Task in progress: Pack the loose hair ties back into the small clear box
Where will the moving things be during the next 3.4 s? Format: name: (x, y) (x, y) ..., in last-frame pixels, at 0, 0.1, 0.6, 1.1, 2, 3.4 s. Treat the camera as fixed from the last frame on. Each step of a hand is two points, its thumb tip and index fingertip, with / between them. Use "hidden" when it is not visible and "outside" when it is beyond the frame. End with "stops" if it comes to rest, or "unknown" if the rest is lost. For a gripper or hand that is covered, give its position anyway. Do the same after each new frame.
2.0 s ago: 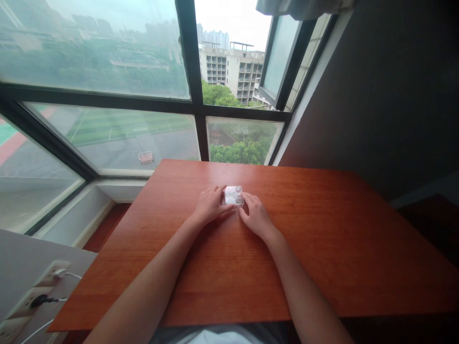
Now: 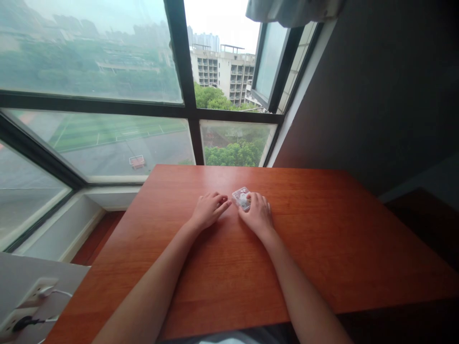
small clear plastic box: (242, 199) (252, 195) (285, 195) stops
left hand: (230, 202)/(229, 201) (230, 203)/(228, 202) (229, 204)/(228, 202) (228, 205)/(227, 201) (234, 213)/(238, 213) (231, 213)/(236, 213)
right hand: (242, 207)/(247, 199) (253, 202)/(259, 197) (281, 199)/(288, 197) (277, 196)/(283, 195) (237, 213)/(231, 205) (238, 213)/(231, 205)

